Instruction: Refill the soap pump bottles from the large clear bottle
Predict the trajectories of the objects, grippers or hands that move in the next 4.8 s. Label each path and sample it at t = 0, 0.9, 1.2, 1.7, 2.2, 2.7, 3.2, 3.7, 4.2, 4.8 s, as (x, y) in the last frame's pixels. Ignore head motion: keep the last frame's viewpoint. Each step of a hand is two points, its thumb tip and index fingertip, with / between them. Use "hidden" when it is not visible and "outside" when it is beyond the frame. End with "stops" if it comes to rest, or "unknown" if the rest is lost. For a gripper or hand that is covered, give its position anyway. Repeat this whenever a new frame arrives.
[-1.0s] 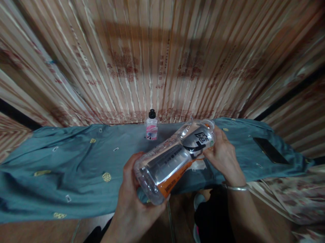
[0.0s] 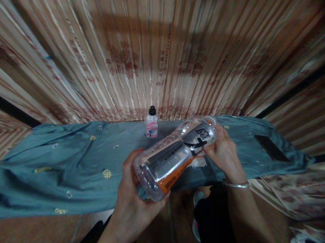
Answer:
left hand: (166, 185)/(144, 151) (168, 184)/(146, 150) (167, 182)/(147, 150) (165, 183)/(143, 151) (167, 185)/(146, 150) (166, 185)/(145, 151) (164, 184)/(143, 150) (165, 183)/(143, 150) (165, 184)/(142, 150) (159, 183)/(138, 148)

